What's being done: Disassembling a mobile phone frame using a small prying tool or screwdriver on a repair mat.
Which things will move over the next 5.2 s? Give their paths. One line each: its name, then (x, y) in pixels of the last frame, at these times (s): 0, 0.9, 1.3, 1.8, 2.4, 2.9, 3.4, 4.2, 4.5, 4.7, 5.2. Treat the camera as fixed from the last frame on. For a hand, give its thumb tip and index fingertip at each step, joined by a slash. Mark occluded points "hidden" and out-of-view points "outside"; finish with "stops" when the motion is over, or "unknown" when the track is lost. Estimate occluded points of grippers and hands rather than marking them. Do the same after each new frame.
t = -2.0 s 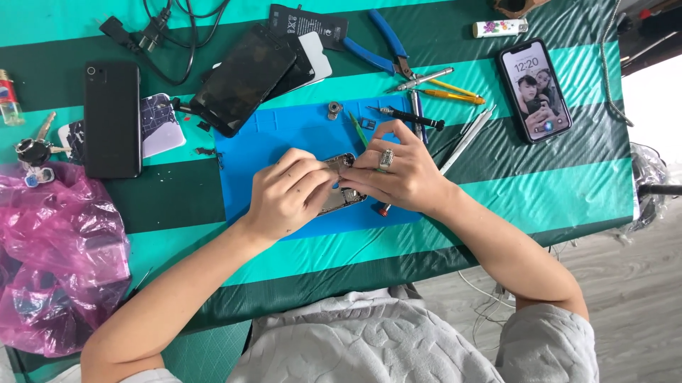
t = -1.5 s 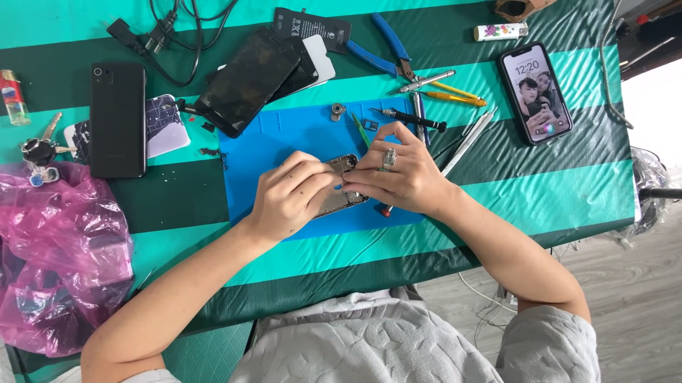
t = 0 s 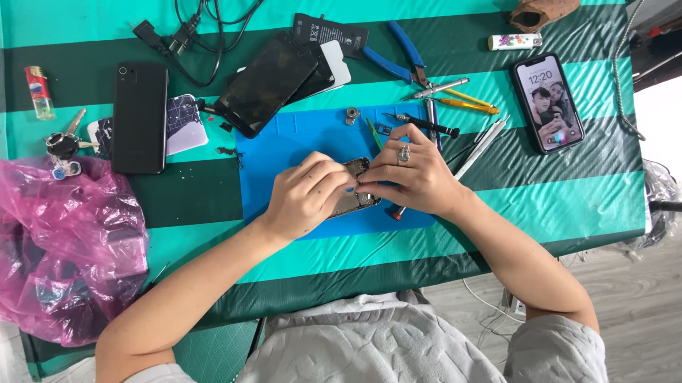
right hand: (357, 186)/(363, 181) (359, 177)/(360, 178) (359, 176)/(360, 178) (357, 179)/(361, 179) (361, 179)/(365, 183) (359, 179)/(366, 182) (358, 174)/(361, 176) (369, 166)/(371, 166) (369, 169)/(371, 168) stops

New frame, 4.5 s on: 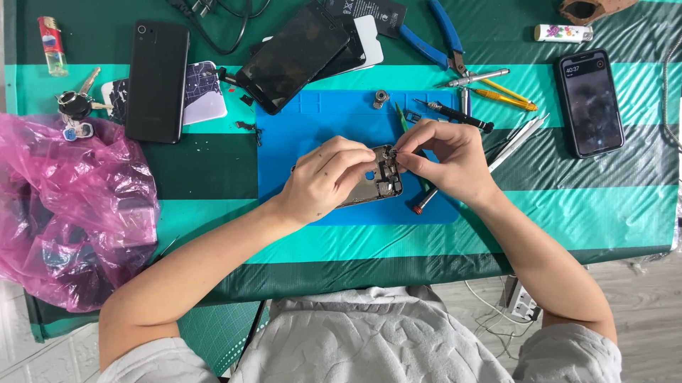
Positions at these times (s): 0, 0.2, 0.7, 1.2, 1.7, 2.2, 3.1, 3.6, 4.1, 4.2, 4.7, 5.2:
opened metal phone frame: (350, 180) (350, 180) (349, 180) (345, 178) (342, 182) (342, 182) (343, 182) (344, 184) (345, 191) (348, 196) (357, 205) (357, 204)
left hand: (375, 160)/(377, 157) (385, 176)/(378, 159) (373, 163)/(378, 163) (358, 160)/(370, 166) (345, 150)/(342, 156) (347, 153)/(366, 147) (361, 149)/(359, 154) (365, 145)/(357, 152) (366, 158)/(366, 154) (369, 157)/(372, 155) (374, 165)/(380, 162) (373, 165)/(382, 162)
right hand: (397, 158)/(399, 156) (397, 161)/(399, 159) (396, 162)/(399, 160) (399, 165)/(402, 161) (395, 152)/(402, 150) (385, 182)/(387, 181) (402, 155)/(405, 153) (402, 156)/(406, 155) (386, 207)/(387, 203) (379, 204)/(382, 205) (388, 170)/(388, 170) (387, 168)/(388, 168)

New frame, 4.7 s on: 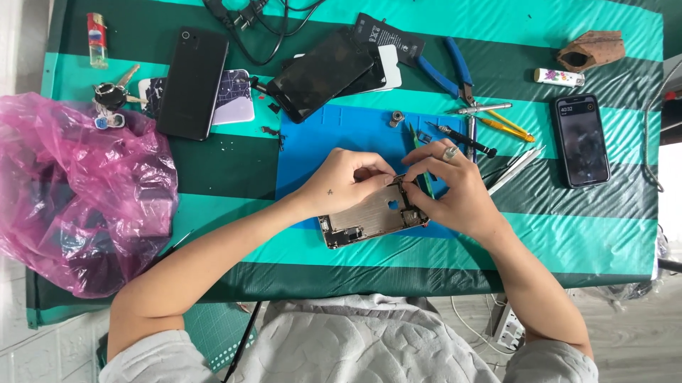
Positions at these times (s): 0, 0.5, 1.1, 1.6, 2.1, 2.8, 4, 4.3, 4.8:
opened metal phone frame: (372, 212) (371, 211) (369, 209) (363, 212) (352, 216) (351, 201) (361, 195) (359, 201) (360, 202)
silver tweezers: (511, 172) (511, 172) (511, 172) (511, 172) (511, 172) (505, 177) (424, 153) (428, 159) (417, 170)
left hand: (390, 176)/(395, 174) (388, 176)/(397, 174) (389, 177)/(390, 175) (390, 179)/(384, 181) (375, 186)/(376, 185) (368, 163)/(370, 159) (369, 158)/(371, 154) (369, 164)/(372, 159) (374, 165)/(374, 162)
right hand: (404, 181)/(405, 180) (402, 180)/(403, 179) (402, 173)/(400, 176) (397, 179)/(396, 183) (445, 149)/(448, 142) (510, 186)/(499, 178) (428, 176)/(425, 167) (430, 183)/(426, 147) (411, 175)/(412, 167)

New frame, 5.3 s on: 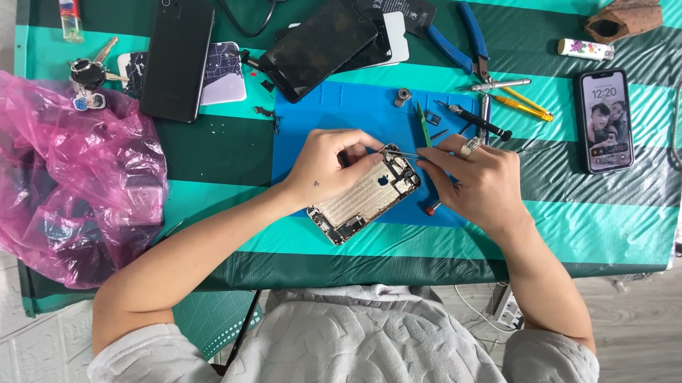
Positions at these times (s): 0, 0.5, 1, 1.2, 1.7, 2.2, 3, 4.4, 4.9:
opened metal phone frame: (362, 193) (361, 193) (362, 194) (361, 195) (359, 196) (355, 190) (345, 187) (350, 194) (350, 194)
silver tweezers: (424, 157) (422, 157) (423, 158) (423, 159) (424, 158) (418, 153) (401, 161) stops
left hand: (378, 154)/(383, 147) (378, 155)/(383, 149) (377, 157)/(383, 152) (376, 161)/(383, 153) (381, 157)/(375, 159) (375, 151)/(371, 151) (373, 158)/(377, 153) (376, 161)/(380, 157) (375, 161)/(380, 158)
right hand: (423, 155)/(423, 153) (423, 157)/(423, 154) (424, 156)/(424, 158) (424, 159)/(426, 161) (420, 160)/(420, 162) (423, 156)/(422, 147) (412, 160)/(407, 152) (411, 160)/(408, 167) (407, 159)/(407, 166)

